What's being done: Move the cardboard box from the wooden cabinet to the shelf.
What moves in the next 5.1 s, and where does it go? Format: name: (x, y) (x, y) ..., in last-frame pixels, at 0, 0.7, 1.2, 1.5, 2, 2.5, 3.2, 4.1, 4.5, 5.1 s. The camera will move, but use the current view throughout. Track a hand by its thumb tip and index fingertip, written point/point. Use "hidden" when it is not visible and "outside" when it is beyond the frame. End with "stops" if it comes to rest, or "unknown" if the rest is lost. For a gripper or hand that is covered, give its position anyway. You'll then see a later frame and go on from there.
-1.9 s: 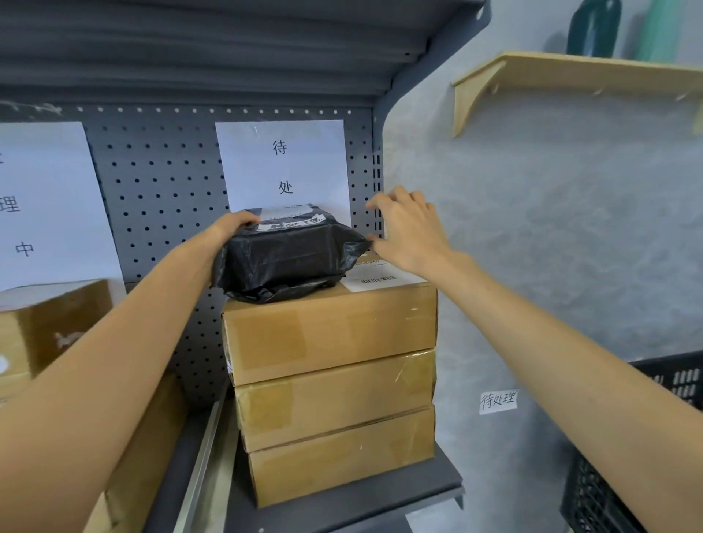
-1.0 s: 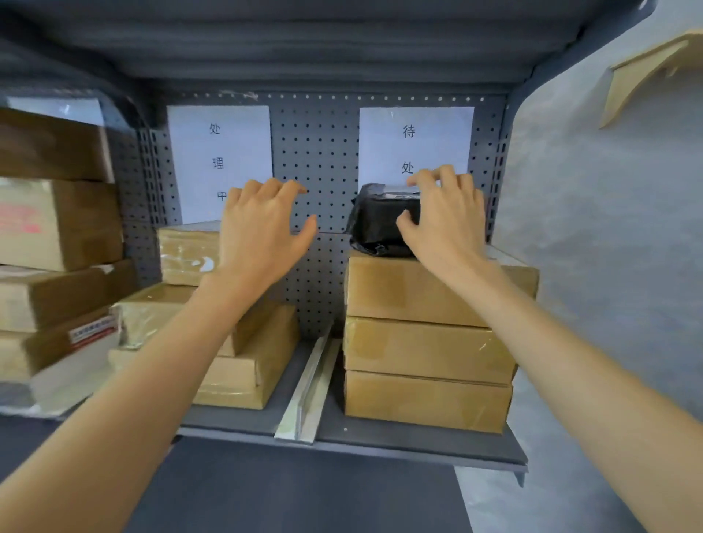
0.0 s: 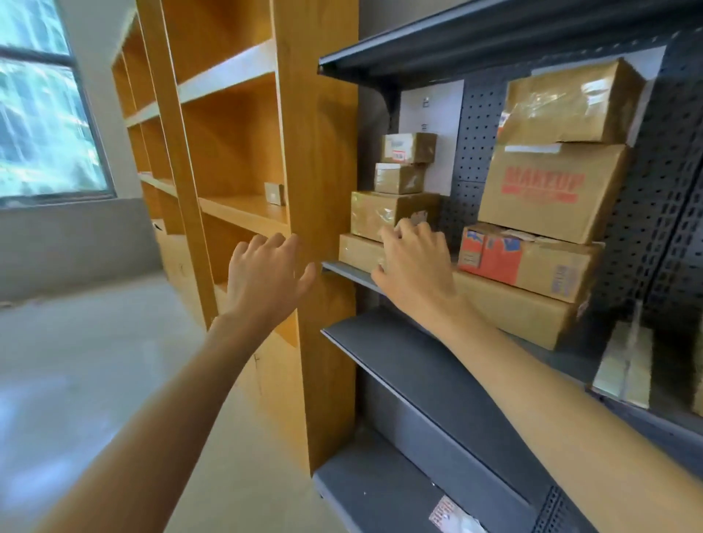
small cardboard box: (275, 193) (275, 193) (275, 193) (275, 193) (275, 193) (275, 193) (275, 193) (253, 161) (248, 164) (243, 166)
left hand: (318, 256)/(300, 239) (236, 198)/(231, 186) (205, 192)/(206, 183) (215, 191)/(216, 184) (237, 183)/(238, 177) (260, 181)/(263, 176) (271, 179)/(274, 174) (258, 178)/(262, 172) (255, 180)/(259, 173) (254, 181)/(259, 172)
right hand: (374, 258)/(381, 230) (264, 199)/(272, 181) (234, 196)/(242, 185) (243, 197)/(251, 190) (258, 187)/(266, 180) (271, 185)/(279, 178) (272, 192)/(289, 176) (262, 175)/(264, 150) (257, 178)/(258, 152) (251, 183)/(250, 152)

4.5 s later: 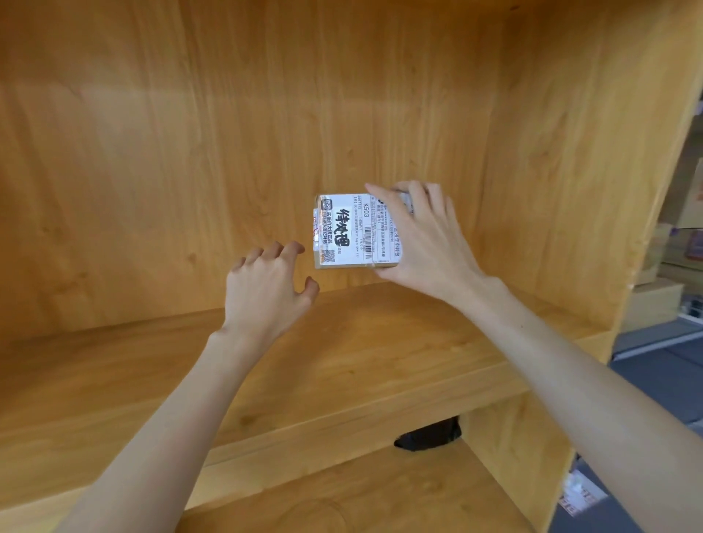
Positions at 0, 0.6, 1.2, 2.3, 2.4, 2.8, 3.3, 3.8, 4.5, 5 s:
small cardboard box: (361, 230) (522, 237) outside outside outside outside outside outside outside outside
left hand: (307, 279)/(297, 251) (444, 278)/(430, 246) outside outside outside outside outside outside outside outside
right hand: (370, 268)/(375, 183) (520, 283)/(546, 186) outside outside outside outside outside outside outside outside

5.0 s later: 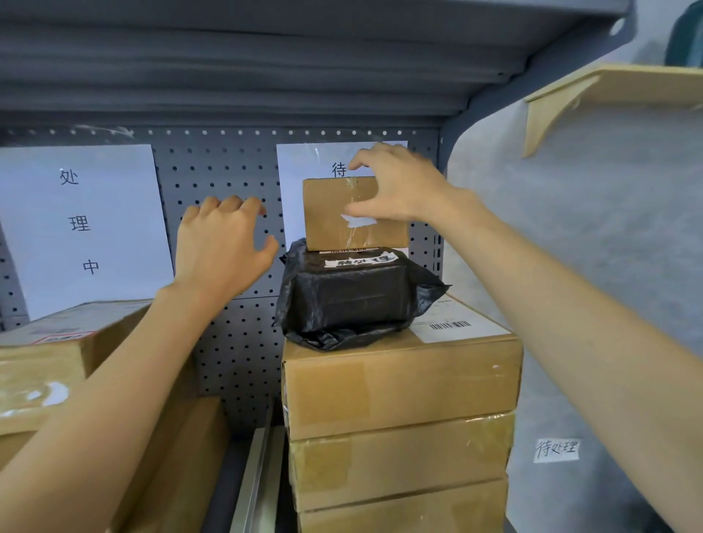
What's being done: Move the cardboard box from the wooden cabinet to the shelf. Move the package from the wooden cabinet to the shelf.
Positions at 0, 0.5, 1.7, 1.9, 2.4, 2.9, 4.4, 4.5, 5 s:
left hand: (267, 232)/(253, 209) (253, 278)/(238, 251) outside outside unknown
right hand: (345, 206)/(348, 162) (363, 234)/(376, 197) outside/(250, 468) outside unknown

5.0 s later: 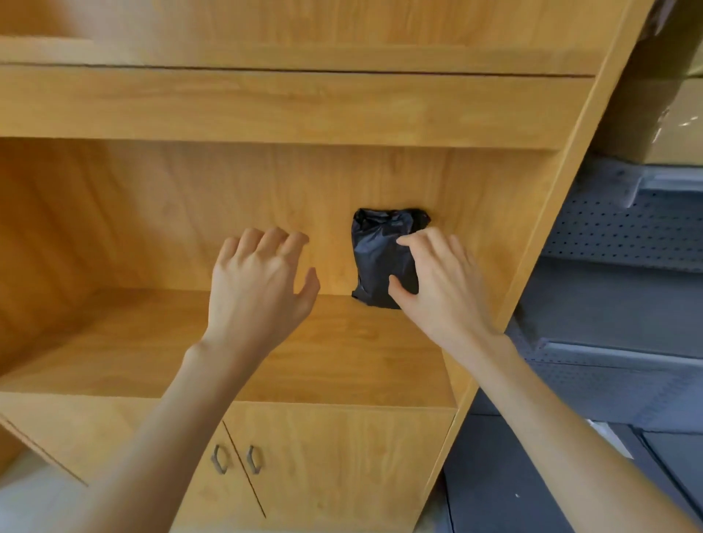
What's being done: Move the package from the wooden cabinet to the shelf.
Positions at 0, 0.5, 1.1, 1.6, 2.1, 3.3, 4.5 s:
black plastic package with red-edged tag: (390, 257) (390, 257) (389, 265) (389, 281) (387, 259) hidden hidden
left hand: (305, 269)/(293, 246) (322, 276)/(313, 260) (331, 269)/(325, 251) (330, 276)/(324, 260) (310, 275)/(304, 250) unknown
right hand: (393, 280)/(405, 248) (372, 266)/(381, 234) (380, 268)/(384, 207) (392, 278)/(384, 251) (404, 258)/(393, 255) unknown

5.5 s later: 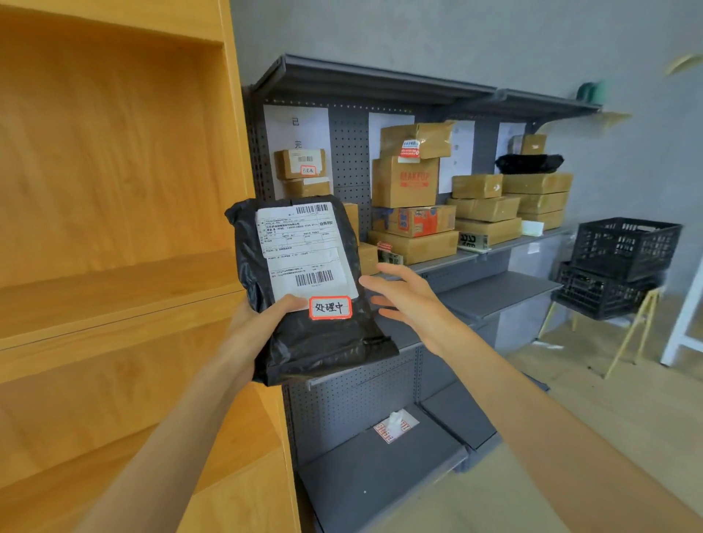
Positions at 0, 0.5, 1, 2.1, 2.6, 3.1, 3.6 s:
black plastic package with red-edged tag: (308, 288) (481, 240) (529, 220) (514, 171) (499, 164) (484, 170) (487, 171)
left hand: (308, 296)/(288, 280) (483, 248)/(470, 234) (535, 224)/(514, 214) (516, 170)/(507, 171) (499, 160)/(495, 162) (485, 162)/(473, 165) (486, 154)/(471, 153)
right hand: (360, 277)/(371, 263) (540, 235)/(538, 223) (585, 235)/(589, 214) (534, 183)/(532, 170) (512, 169)/(509, 156) (503, 171)/(499, 158) (506, 170)/(503, 157)

